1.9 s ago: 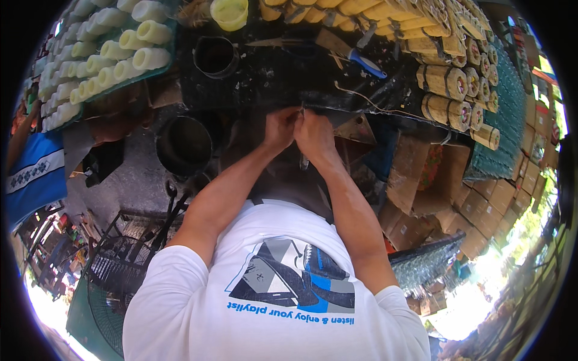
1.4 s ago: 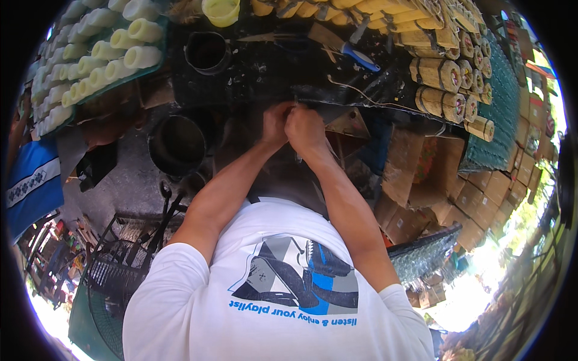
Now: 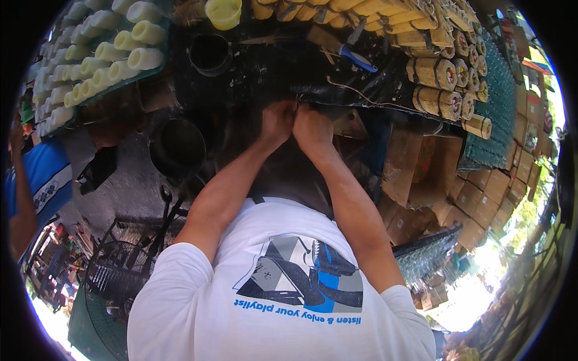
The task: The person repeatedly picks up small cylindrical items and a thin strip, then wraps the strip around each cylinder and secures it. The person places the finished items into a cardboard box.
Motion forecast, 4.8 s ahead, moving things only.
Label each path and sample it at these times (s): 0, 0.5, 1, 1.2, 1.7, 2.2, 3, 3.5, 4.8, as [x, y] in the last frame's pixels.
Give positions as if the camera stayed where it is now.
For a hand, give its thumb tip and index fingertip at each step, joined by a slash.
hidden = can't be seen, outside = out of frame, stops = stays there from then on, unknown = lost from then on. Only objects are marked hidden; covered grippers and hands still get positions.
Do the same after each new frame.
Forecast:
metal utility knife: [297, 109] [334, 106] [333, 63] [340, 66] [346, 90] [323, 101] [295, 115] stops
thin bamboo stick: [295, 106] [179, 4] hidden hidden hidden hidden hidden hidden hidden
thin bamboo stick: hidden hidden hidden hidden [327, 76] [303, 90] [290, 108] [289, 108] [291, 114]
left hand: [294, 109]/[294, 104] [183, 17]/[179, 16] [261, 96]/[258, 89] [281, 116]/[280, 111] [302, 97]/[298, 92] [305, 94]/[305, 94] [290, 110]/[288, 106] stops
right hand: [298, 112]/[304, 115] [324, 108]/[326, 109] [328, 65]/[337, 64] [331, 70]/[339, 72] [329, 85]/[334, 81] [308, 98]/[311, 92] [294, 120]/[297, 119] [293, 119]/[294, 115] [295, 121]/[296, 120]

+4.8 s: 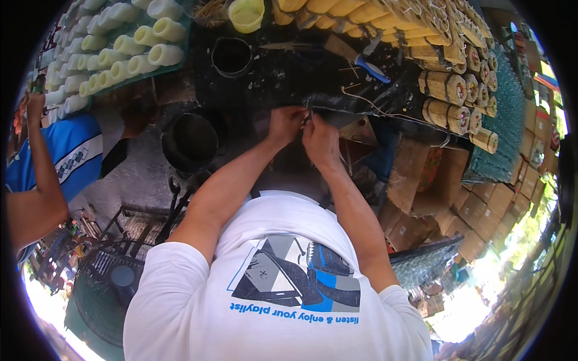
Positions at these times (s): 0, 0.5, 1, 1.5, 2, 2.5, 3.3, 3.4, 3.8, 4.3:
metal utility knife: [310, 116] [309, 113] [311, 114] [311, 114] [309, 115] [309, 116] [347, 111] [360, 88] [362, 85] [339, 117]
thin bamboo stick: [305, 116] [305, 110] [306, 107] [306, 108] [306, 111] [306, 112] [290, 125] hidden hidden hidden
thin bamboo stick: hidden hidden hidden hidden hidden hidden hidden hidden [346, 80] [325, 104]
left hand: [305, 112]/[305, 110] [304, 109]/[304, 106] [304, 110]/[304, 105] [303, 109]/[304, 105] [306, 111]/[305, 108] [303, 109]/[304, 108] [286, 126]/[288, 115] [288, 129]/[290, 115] [328, 110]/[325, 101] [324, 102]/[323, 99]
right hand: [309, 122]/[310, 122] [307, 120]/[310, 118] [311, 116]/[313, 117] [312, 114]/[311, 116] [307, 115]/[308, 115] [307, 120]/[310, 117] [338, 108]/[339, 104] [350, 90]/[351, 87] [347, 86]/[349, 85] [322, 110]/[322, 107]

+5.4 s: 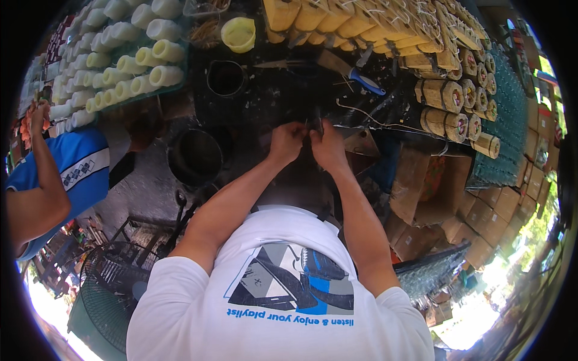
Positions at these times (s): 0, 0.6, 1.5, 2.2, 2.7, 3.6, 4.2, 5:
metal utility knife: [319, 126] [307, 133] [305, 132] [307, 134] [306, 131] [359, 88] [366, 109] [308, 132]
thin bamboo stick: [305, 127] [304, 128] [304, 127] [304, 126] [305, 125] [209, 21] hidden hidden
thin bamboo stick: hidden hidden hidden hidden hidden hidden [348, 96] [303, 123]
left hand: [304, 131]/[305, 130] [304, 129]/[303, 125] [304, 128]/[302, 123] [303, 129]/[302, 125] [302, 128]/[304, 125] [211, 32]/[203, 31] [328, 110]/[327, 106] [302, 127]/[302, 126]
right hand: [314, 130]/[316, 125] [306, 137]/[310, 135] [306, 141]/[310, 138] [308, 135]/[309, 137] [306, 138]/[311, 134] [355, 92]/[360, 90] [352, 99]/[351, 102] [310, 135]/[313, 133]

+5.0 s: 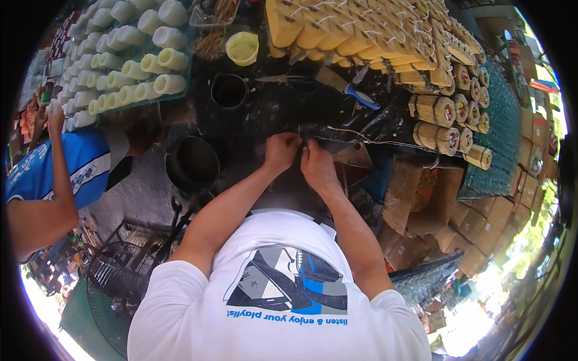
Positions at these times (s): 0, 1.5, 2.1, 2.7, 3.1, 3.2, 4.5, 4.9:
metal utility knife: [304, 144] [300, 142] [301, 147] [300, 143] [299, 142] [299, 142] [336, 126] [359, 107]
thin bamboo stick: [300, 135] [298, 141] [299, 140] [298, 138] [298, 135] [297, 135] [191, 46] hidden
left hand: [298, 139]/[298, 138] [297, 143]/[298, 139] [301, 145]/[300, 140] [298, 146]/[298, 138] [298, 143]/[298, 139] [298, 143]/[298, 138] [193, 55]/[189, 54] [268, 95]/[263, 89]
right hand: [306, 148]/[309, 146] [300, 148]/[304, 148] [300, 148]/[302, 150] [298, 147]/[301, 149] [298, 144]/[301, 148] [298, 144]/[301, 148] [328, 128]/[330, 127] [356, 115]/[359, 115]

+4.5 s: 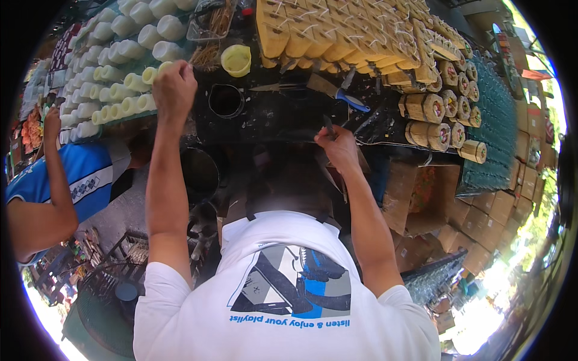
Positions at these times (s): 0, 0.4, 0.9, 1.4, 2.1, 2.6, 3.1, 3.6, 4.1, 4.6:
metal utility knife: [330, 131] [353, 113] [324, 148] [309, 153] [296, 149] [296, 149] [296, 147] [299, 148] stops
thin bamboo stick: hidden hidden [309, 138] [293, 142] [295, 145] [295, 144] [294, 145] [296, 146] stops
left hand: [194, 66]/[191, 65] [264, 102]/[259, 97] [308, 144]/[310, 144] [295, 150]/[297, 148] stops
right hand: [322, 134]/[324, 133] [350, 120]/[353, 120] [308, 149]/[309, 150] [307, 156]/[310, 151] [297, 154]/[299, 152] stops

